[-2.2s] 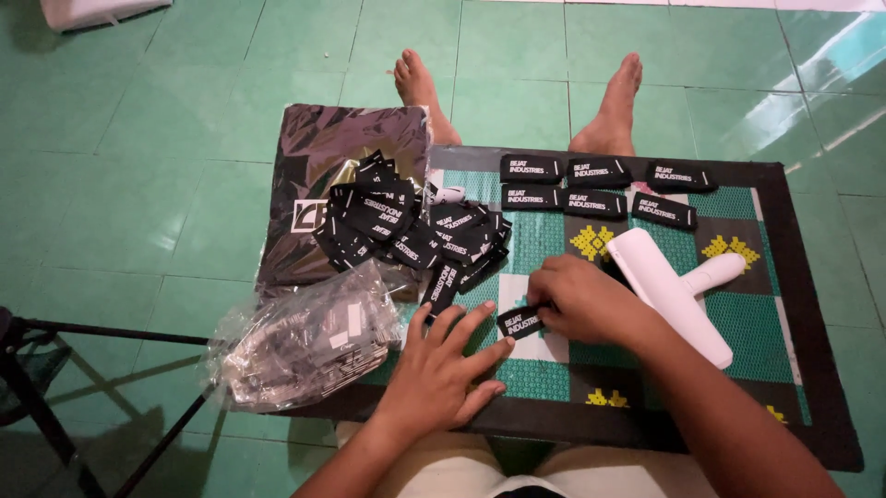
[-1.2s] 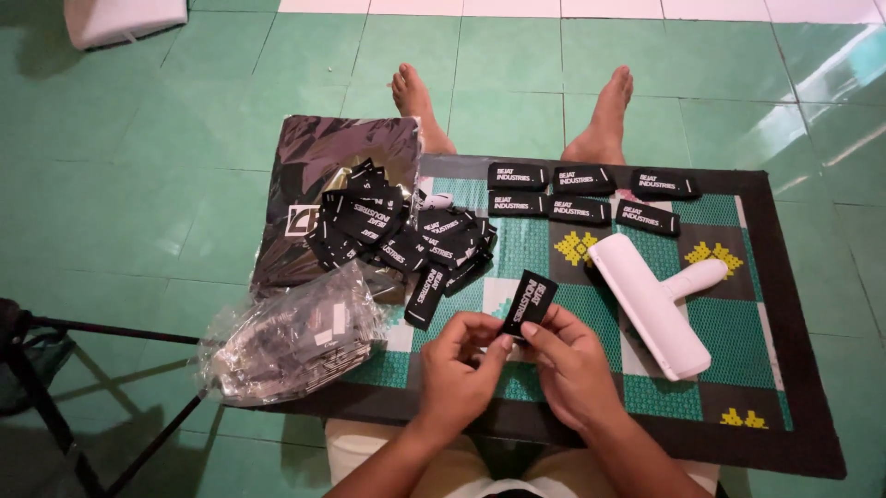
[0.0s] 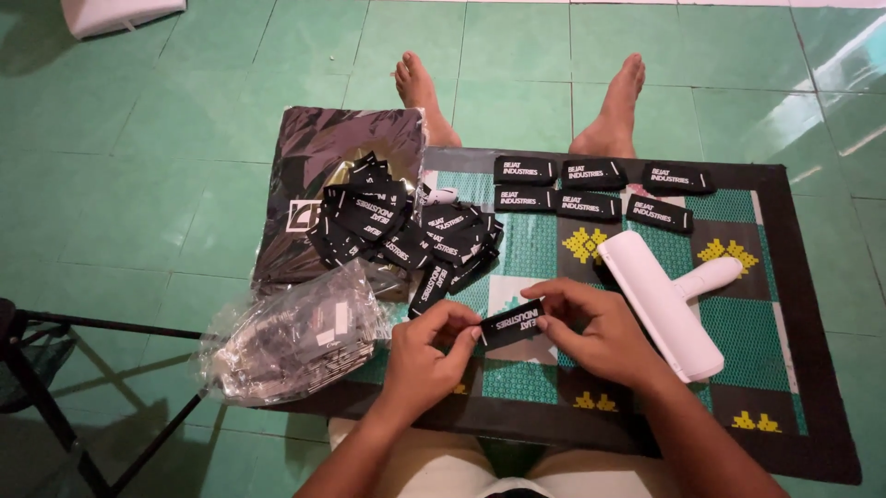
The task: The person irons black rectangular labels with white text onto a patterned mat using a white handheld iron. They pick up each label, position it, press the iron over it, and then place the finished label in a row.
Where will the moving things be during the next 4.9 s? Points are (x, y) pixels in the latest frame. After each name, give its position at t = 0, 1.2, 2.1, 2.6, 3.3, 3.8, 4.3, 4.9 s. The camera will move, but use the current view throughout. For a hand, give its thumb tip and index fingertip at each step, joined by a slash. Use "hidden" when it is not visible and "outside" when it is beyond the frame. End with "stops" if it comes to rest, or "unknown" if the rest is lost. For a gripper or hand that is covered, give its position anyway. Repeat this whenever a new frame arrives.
left hand: (476, 331)/(480, 325) (475, 328)/(480, 323) (498, 341)/(490, 308) (495, 335)/(487, 319) (484, 376)/(484, 339) stops
right hand: (541, 319)/(526, 298) (535, 316)/(528, 310) (537, 300)/(527, 295) (535, 299)/(525, 294) (534, 304)/(528, 296) (532, 308)/(522, 296) (528, 324)/(527, 302) (527, 325)/(526, 301)

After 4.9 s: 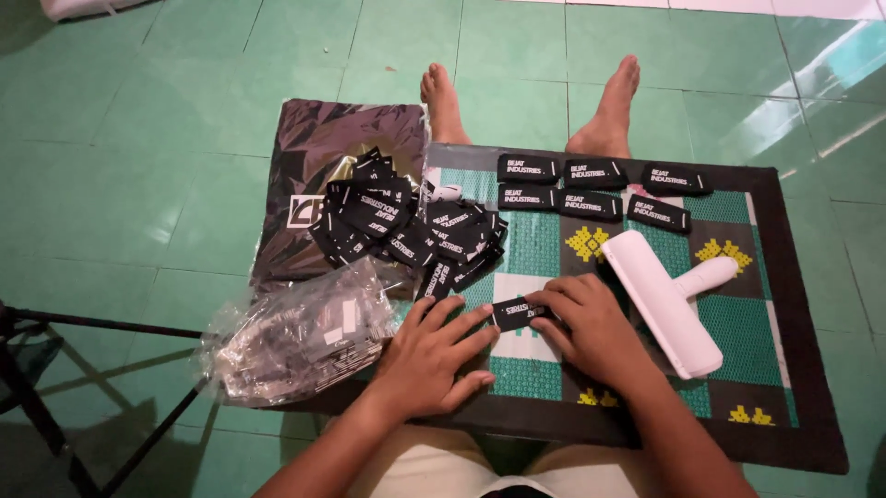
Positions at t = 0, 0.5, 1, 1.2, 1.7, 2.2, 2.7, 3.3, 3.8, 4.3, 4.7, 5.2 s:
black label with white text: (521, 313) (522, 312) (520, 312) (503, 316) (498, 317) (509, 314) (521, 311) (495, 317) (511, 314) (521, 313) (497, 317) (501, 315)
white handheld iron (roller with handle): (669, 300) (654, 296) (605, 328) (559, 334) (555, 335) (569, 333) (610, 331) (549, 337) (574, 335) (626, 331) (548, 338) (556, 334)
right hand: (532, 321)/(531, 297) (625, 305)/(642, 241) (577, 326)/(589, 254) (532, 334)/(536, 272) (512, 335)/(509, 276) (531, 330)/(530, 275) (580, 328)/(583, 270) (511, 334)/(504, 281) (536, 332)/(533, 276) (599, 318)/(608, 259) (516, 336)/(513, 279) (517, 331)/(513, 276)

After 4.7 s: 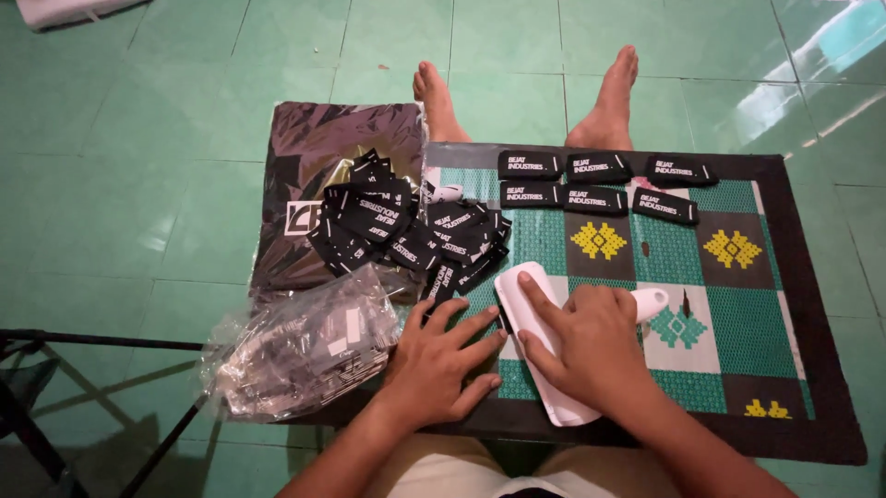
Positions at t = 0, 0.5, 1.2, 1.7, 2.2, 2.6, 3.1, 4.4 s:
black label with white text: (505, 318) (510, 316) (529, 312) (504, 321) (518, 315) (528, 312) (503, 320) (530, 313)
white handheld iron (roller with handle): (558, 338) (567, 333) (628, 328) (559, 338) (578, 332) (622, 328) (559, 338) (627, 322)
right hand: (525, 336)/(520, 278) (526, 331)/(521, 275) (588, 322)/(594, 261) (523, 337)/(519, 280) (540, 328)/(533, 274) (584, 324)/(581, 266) (525, 334)/(518, 275) (596, 313)/(600, 253)

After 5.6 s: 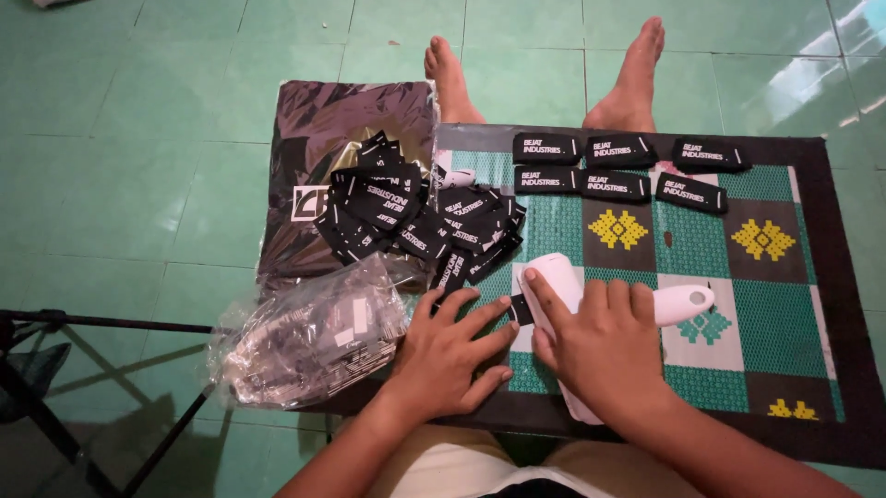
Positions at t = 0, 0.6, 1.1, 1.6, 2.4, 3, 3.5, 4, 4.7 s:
black label with white text: (522, 308) (525, 308) (531, 306) (539, 305) (546, 303) (513, 310) (538, 317) (563, 290) (625, 269)
white handheld iron (roller with handle): (581, 329) (590, 329) (599, 331) (610, 331) (680, 325) stops
left hand: (511, 370)/(512, 330) (510, 371)/(512, 331) (511, 370)/(512, 330) (512, 370)/(513, 328) (514, 371)/(514, 333) (511, 371)/(513, 328) (512, 375)/(512, 331) (578, 315)/(551, 271) (611, 288)/(616, 268)
right hand: (542, 323)/(528, 269) (549, 322)/(537, 268) (554, 322)/(546, 267) (568, 319)/(562, 265) (656, 316)/(666, 243) (521, 306)/(509, 296) (525, 306)/(523, 303) (580, 264)/(590, 267) (652, 255)/(658, 226)

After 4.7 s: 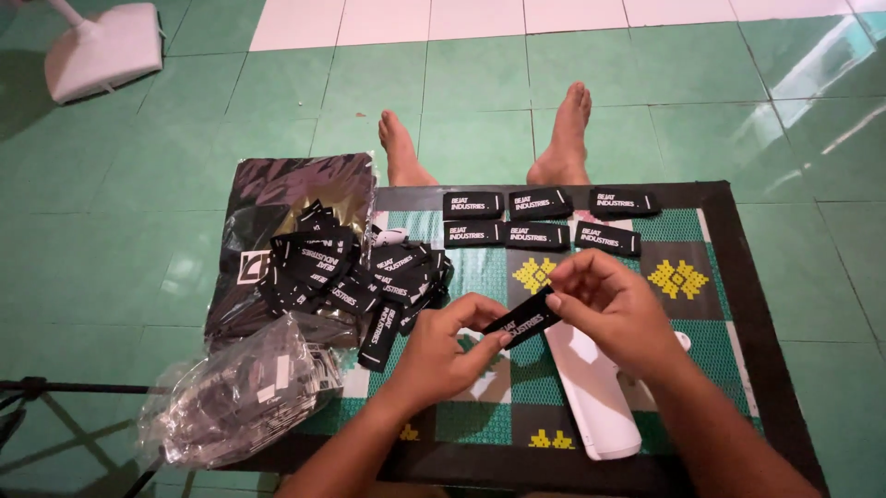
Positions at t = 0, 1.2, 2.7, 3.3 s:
black label with white text: (523, 318) (594, 249) (616, 241) (612, 241)
left hand: (507, 337)/(509, 318) (565, 232)/(572, 225) (583, 255)/(591, 224) (582, 252)/(584, 229)
right hand: (551, 303)/(555, 275) (629, 244)/(625, 231) (627, 255)/(634, 241) (626, 259)/(633, 250)

